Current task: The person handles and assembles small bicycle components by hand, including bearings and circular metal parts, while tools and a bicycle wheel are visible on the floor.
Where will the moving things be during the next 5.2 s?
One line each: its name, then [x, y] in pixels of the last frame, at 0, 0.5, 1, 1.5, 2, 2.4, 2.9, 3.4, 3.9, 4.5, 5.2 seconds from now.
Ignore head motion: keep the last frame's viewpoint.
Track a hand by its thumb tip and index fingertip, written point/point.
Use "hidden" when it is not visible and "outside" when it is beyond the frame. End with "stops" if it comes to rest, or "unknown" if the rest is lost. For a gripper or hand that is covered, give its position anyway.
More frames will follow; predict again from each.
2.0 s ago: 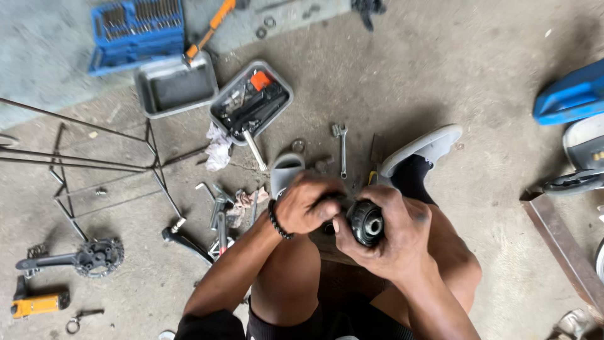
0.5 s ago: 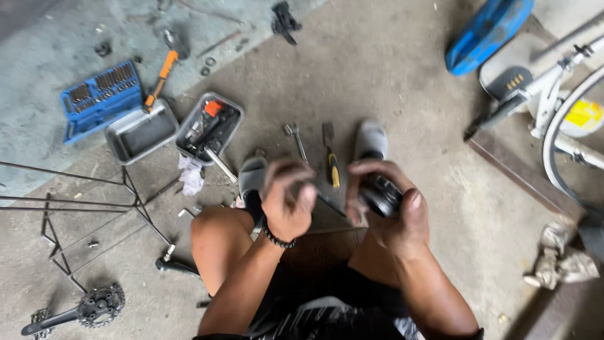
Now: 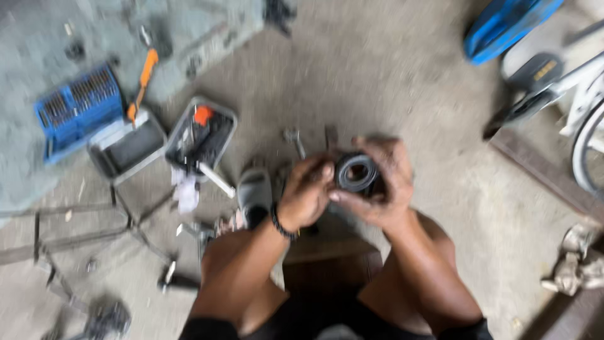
black bottom bracket bearing cup with silver ring: [357, 173] [352, 172] [344, 168] [342, 165] [347, 162] [349, 166] [350, 166] [323, 162] [316, 166] [312, 166] [321, 157]
left hand: [328, 165]/[344, 161] [324, 165]/[339, 164] [317, 162]/[338, 147] [351, 183]/[324, 153] [353, 179]/[329, 151] [357, 183]/[325, 157] [348, 185]/[337, 159] [306, 155]/[321, 143] [301, 159]/[303, 135] [296, 157]/[302, 136] [308, 153]/[311, 136]
right hand: [330, 193]/[361, 144] [329, 187]/[366, 150] [322, 190]/[356, 150] [347, 186]/[344, 168] [374, 167]/[356, 168] [374, 171]/[365, 160] [381, 185]/[361, 175] [316, 205]/[328, 171] [329, 188]/[338, 181] [322, 192]/[328, 181] [312, 196]/[322, 165]

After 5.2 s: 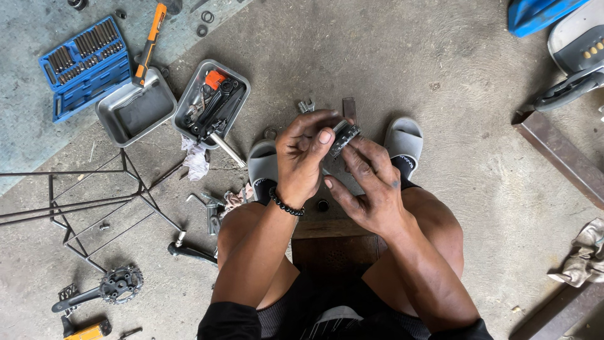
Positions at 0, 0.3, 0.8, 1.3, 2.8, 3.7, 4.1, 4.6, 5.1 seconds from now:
black bottom bracket bearing cup with silver ring: [342, 139] [341, 138] [349, 137] [346, 130] [367, 114] [368, 114] [366, 121] stops
left hand: [328, 133]/[333, 115] [330, 130]/[334, 114] [335, 129]/[341, 107] [331, 128]/[326, 107] [353, 113]/[359, 112] [359, 119]/[356, 114] [357, 146]/[350, 119] [360, 137]/[358, 113] [356, 148]/[355, 116]
right hand: [328, 180]/[342, 148] [328, 181]/[343, 148] [333, 178]/[348, 145] [335, 174]/[348, 137] [367, 137]/[373, 113] [366, 141]/[372, 114] [371, 127]/[372, 108] [368, 144]/[386, 115] [370, 144]/[373, 130]

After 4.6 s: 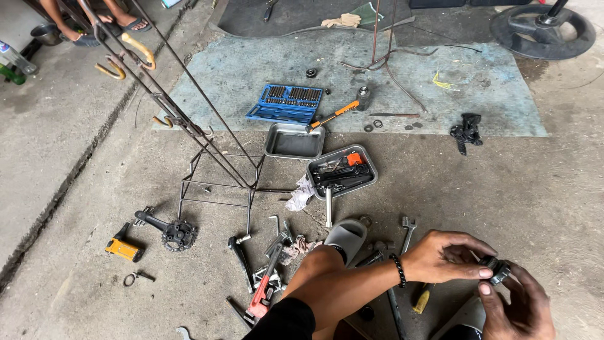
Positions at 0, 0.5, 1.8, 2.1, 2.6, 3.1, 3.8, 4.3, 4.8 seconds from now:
black bottom bracket bearing cup with silver ring: [495, 270] [497, 270] [492, 272] [492, 274] [492, 273] [510, 276] [491, 275] [489, 279] [488, 284]
left hand: [481, 276]/[486, 258] [476, 279]/[489, 256] [470, 276]/[481, 247] [474, 282]/[486, 259] [474, 283]/[488, 257] [472, 276]/[474, 250] [483, 289]/[486, 259] [485, 289]/[489, 260] [484, 290]/[490, 267]
right hand: [488, 283]/[518, 273] [484, 288]/[493, 279] [463, 295]/[490, 275] [469, 296]/[491, 277] [469, 300]/[491, 277] [511, 309]/[516, 281] [493, 286]/[506, 287] [512, 301]/[498, 292] [505, 299]/[483, 296]

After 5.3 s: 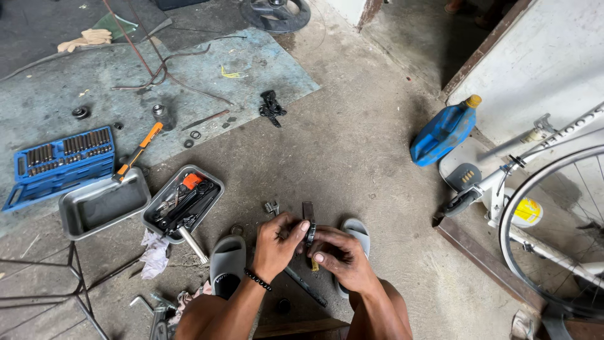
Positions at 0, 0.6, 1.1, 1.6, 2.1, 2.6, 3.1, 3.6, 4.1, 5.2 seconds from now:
black bottom bracket bearing cup with silver ring: [310, 233] [317, 221] [200, 189] [312, 221] [328, 224] [319, 221] [319, 225] [314, 225] [315, 225] [322, 218]
left hand: [307, 222]/[302, 230] [323, 235]/[319, 206] [180, 192]/[202, 184] [314, 238]/[306, 209] [325, 245]/[323, 221] [317, 228]/[313, 211] [311, 232]/[310, 228] [304, 228]/[305, 225] [295, 224]/[300, 233] [304, 221]/[300, 221]
right hand: [314, 256]/[308, 240] [332, 237]/[322, 220] [379, 213]/[373, 209] [328, 239]/[330, 221] [346, 228]/[333, 226] [334, 236]/[325, 225] [329, 238]/[320, 225] [322, 243]/[318, 226] [322, 245]/[318, 228] [335, 231]/[329, 221]

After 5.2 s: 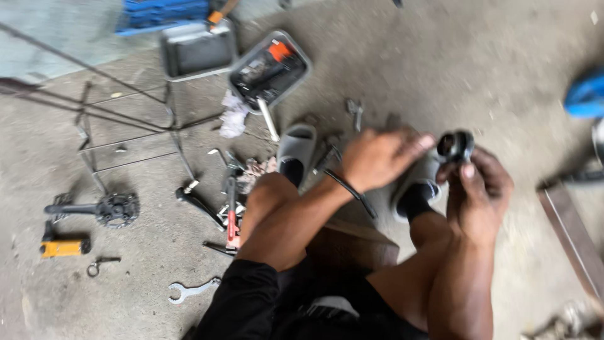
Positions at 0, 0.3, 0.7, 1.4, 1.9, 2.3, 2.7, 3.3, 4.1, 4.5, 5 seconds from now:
black bottom bracket bearing cup with silver ring: [455, 147] [538, 159] [567, 190] [567, 191] [567, 192] [520, 169] [468, 164] [470, 160] [472, 159] [466, 158] [496, 161]
small dark threaded bottom bracket cup: [347, 209] [347, 209] [347, 209] hidden hidden [431, 127] [443, 160] [442, 155] [441, 150] [440, 142] [429, 129]
left hand: [429, 142]/[419, 138] [396, 120]/[395, 116] [400, 123]/[396, 120] [343, 207]/[347, 201] [342, 201]/[343, 190] [425, 140]/[438, 117] [441, 174]/[461, 150] [443, 172]/[458, 140] [434, 162]/[447, 133] [437, 164]/[448, 128] [423, 128]/[441, 111]
right hand: [467, 170]/[461, 153] [548, 179]/[534, 175] [587, 212]/[565, 216] [602, 217]/[578, 216] [592, 199]/[568, 193] [561, 169]/[545, 158] [485, 163]/[480, 151] [490, 156]/[477, 140] [451, 167]/[484, 140] [441, 167]/[483, 140] [471, 161]/[511, 147]

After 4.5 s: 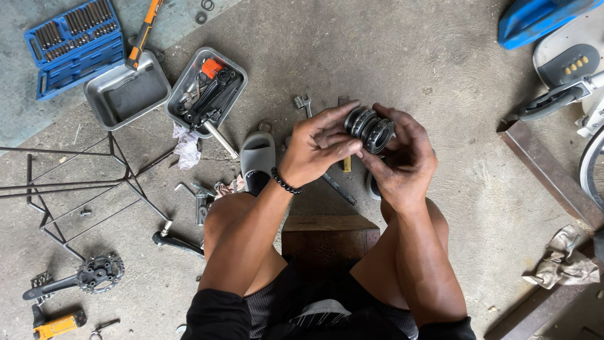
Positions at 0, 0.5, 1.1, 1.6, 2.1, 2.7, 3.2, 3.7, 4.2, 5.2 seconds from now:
black bottom bracket bearing cup with silver ring: [377, 134] [410, 127] [361, 115] [366, 125] [371, 129] [370, 129] [384, 137] [375, 148] [369, 149] [307, 123]
small dark threaded bottom bracket cup: [358, 121] [341, 111] [346, 116] [353, 132] [364, 143] [378, 158] [386, 172] [381, 177] [376, 176] [438, 132]
left hand: [354, 147]/[356, 106] [328, 115]/[344, 91] [348, 111]/[352, 95] [360, 121]/[365, 96] [366, 158]/[364, 138] [367, 147]/[365, 132] [369, 176]/[378, 149] [374, 176]/[372, 161] [376, 177]/[364, 162] [282, 115]/[301, 125]
right hand: [358, 150]/[387, 112] [387, 134]/[419, 110] [363, 129]/[374, 101] [373, 122]/[370, 107] [375, 125]/[378, 111] [390, 133]/[390, 124] [393, 148]/[390, 125] [395, 144]/[379, 137] [385, 140]/[372, 140] [462, 121]/[440, 120]

